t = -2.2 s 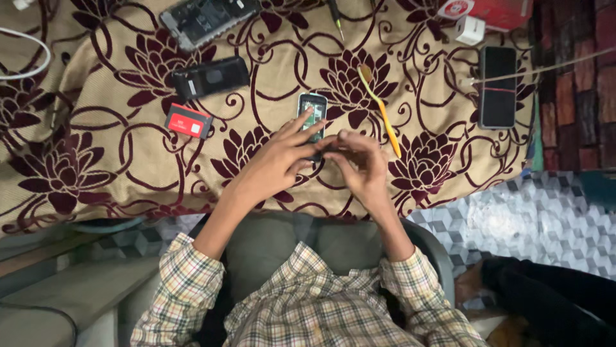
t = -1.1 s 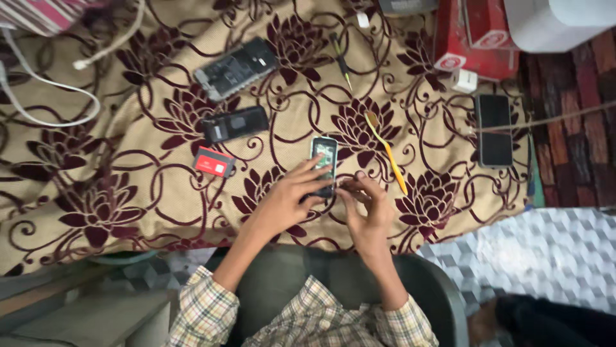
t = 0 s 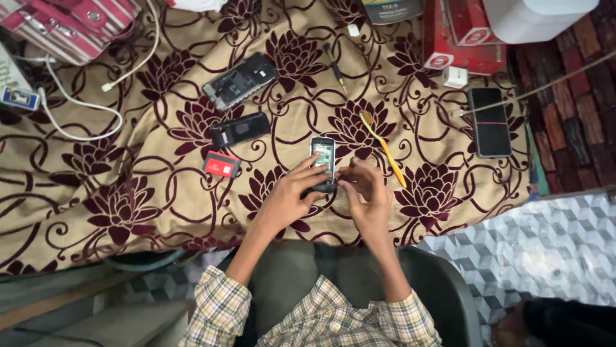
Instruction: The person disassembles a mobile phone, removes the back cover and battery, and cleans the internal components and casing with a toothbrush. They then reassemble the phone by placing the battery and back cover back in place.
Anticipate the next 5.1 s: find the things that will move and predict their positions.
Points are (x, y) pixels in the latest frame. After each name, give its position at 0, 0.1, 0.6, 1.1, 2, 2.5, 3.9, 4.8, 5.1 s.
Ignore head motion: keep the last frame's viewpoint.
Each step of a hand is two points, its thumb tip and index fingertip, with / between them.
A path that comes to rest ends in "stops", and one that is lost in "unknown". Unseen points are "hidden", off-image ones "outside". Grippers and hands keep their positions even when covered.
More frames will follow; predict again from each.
small keypad phone body: (321, 164) (322, 163) (319, 164) (322, 163) (322, 159) (321, 160) (323, 158) (325, 150) (323, 149)
orange and black screwdriver: (346, 173) (342, 175) (340, 179) (352, 192) (348, 180) (345, 180) (344, 171) (346, 169) (353, 163)
right hand: (342, 184)/(354, 162) (341, 185)/(350, 164) (340, 187)/(350, 169) (340, 195)/(366, 187) (339, 192)/(357, 173) (338, 192)/(356, 175) (339, 185)/(356, 163) (340, 183)/(352, 161) (350, 178)/(366, 157)

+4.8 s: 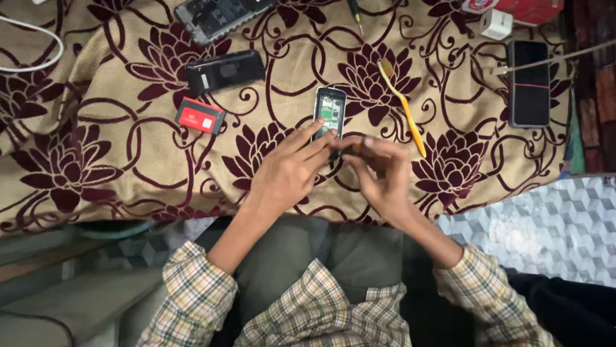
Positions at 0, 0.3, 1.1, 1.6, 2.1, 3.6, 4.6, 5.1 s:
orange and black screwdriver: (354, 147) (363, 140) (358, 141) (354, 144) (356, 152) (345, 161) (347, 151) (347, 149)
left hand: (317, 163)/(329, 147) (312, 165)/(333, 140) (311, 164)/(333, 139) (311, 164)/(330, 142) (305, 166)/(331, 142) stops
right hand: (345, 163)/(365, 140) (356, 157)/(381, 135) (344, 154)/(376, 133) (351, 156)/(371, 137) (355, 160)/(371, 145) (326, 175)/(359, 155) (340, 163)/(363, 144) (339, 161)/(357, 142)

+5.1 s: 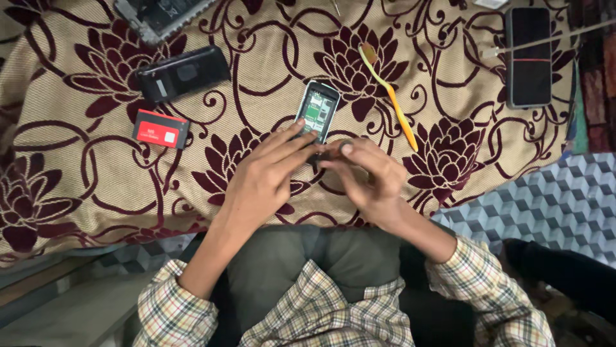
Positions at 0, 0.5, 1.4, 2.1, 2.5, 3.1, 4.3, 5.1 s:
small keypad phone body: (315, 119) (316, 118) (316, 115) (316, 119) (316, 121) (314, 120) (312, 122) (315, 141)
orange and black screwdriver: (333, 152) (338, 149) (325, 162) (345, 143) (358, 138) (356, 148) (424, 93) (422, 96)
left hand: (291, 165)/(315, 145) (288, 167)/(315, 144) (292, 167)/(317, 145) (291, 168)/(315, 146) (305, 169)/(316, 146) (317, 174)/(312, 164) (319, 152)/(291, 106) (313, 153)/(307, 130)
right hand: (326, 163)/(343, 146) (333, 159)/(357, 137) (320, 169)/(334, 162) (340, 158)/(369, 131) (351, 149)/(389, 120) (350, 158)/(390, 131) (415, 113)/(430, 85) (341, 132)/(347, 117)

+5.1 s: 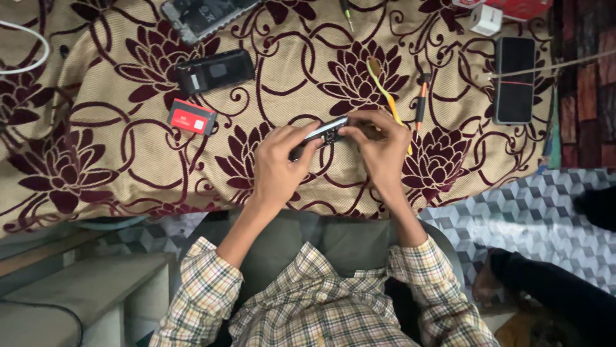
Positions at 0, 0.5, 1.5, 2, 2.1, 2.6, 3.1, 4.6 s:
small keypad phone body: (321, 134) (311, 141) (304, 138) (310, 141) (310, 141) (309, 139) (320, 129) (332, 120)
left hand: (319, 143)/(315, 123) (316, 144)/(315, 123) (312, 143)/(308, 127) (313, 141)/(306, 125) (313, 139)/(305, 125) (307, 137)/(303, 126) (322, 130)/(317, 103) (340, 126)/(334, 110)
right hand: (344, 129)/(351, 115) (327, 149)/(322, 128) (326, 143)/(314, 129) (335, 143)/(328, 126) (327, 147)/(327, 131) (330, 141)/(332, 128) (334, 133)/(335, 109) (355, 118)/(364, 105)

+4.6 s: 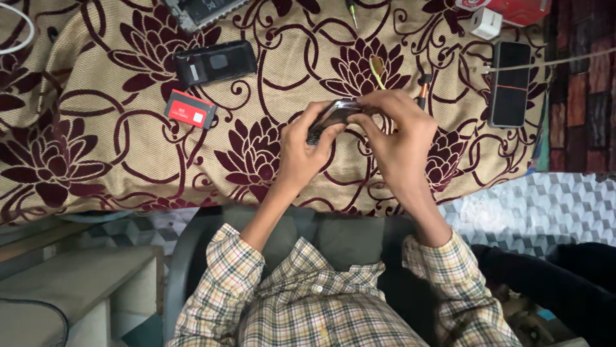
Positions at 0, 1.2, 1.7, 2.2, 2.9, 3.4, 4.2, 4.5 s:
small keypad phone body: (332, 118) (323, 127) (315, 119) (311, 115) (334, 119) (342, 118) stops
silver phone front frame: hidden hidden hidden hidden (335, 120) (351, 105) (366, 91) (333, 77)
rubber phone keypad: hidden hidden hidden hidden (319, 121) (317, 121) (274, 97) (268, 105)
left hand: (339, 124)/(333, 107) (340, 146)/(330, 114) (320, 129)/(312, 104) (322, 128)/(312, 103) (323, 140)/(317, 93) (323, 133)/(324, 105) (273, 114)/(266, 77) (282, 111)/(276, 88)
right hand: (355, 117)/(365, 103) (342, 135)/(335, 109) (332, 131)/(325, 112) (329, 126)/(327, 114) (347, 114)/(338, 102) (369, 99)/(360, 78) (391, 118)/(382, 87) (354, 92)/(346, 71)

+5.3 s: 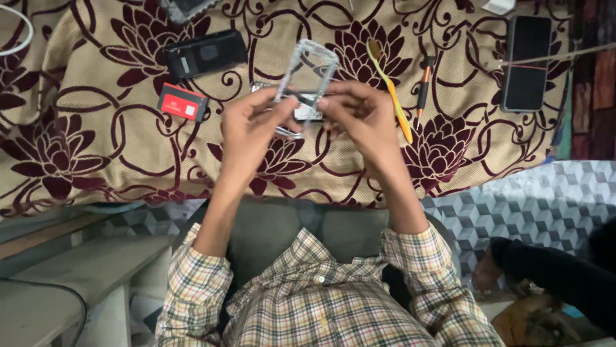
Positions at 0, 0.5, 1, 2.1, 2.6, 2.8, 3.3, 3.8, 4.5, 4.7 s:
small keypad phone body: (306, 105) (306, 105) (306, 105) (320, 112) (305, 114) (306, 115) (310, 116) (309, 116) (343, 133) (340, 129)
silver phone front frame: (304, 89) (283, 37) (283, 39) (297, 31) stops
left hand: (289, 103)/(295, 93) (273, 30)/(280, 40) (279, 53)/(271, 2) (313, 139)/(306, 85) (310, 139)/(299, 81) (313, 143)/(298, 82) (315, 142)/(303, 92) (318, 148)/(300, 85) (332, 152)/(360, 139) (322, 134)/(346, 113)
right hand: (323, 105)/(322, 92) (403, 121)/(401, 111) (386, 106)/(400, 96) (342, 138)/(339, 91) (338, 129)/(321, 91) (340, 132)/(325, 96) (346, 130)/(333, 90) (333, 134)/(324, 98) (415, 104)/(428, 95) (421, 102)/(449, 64)

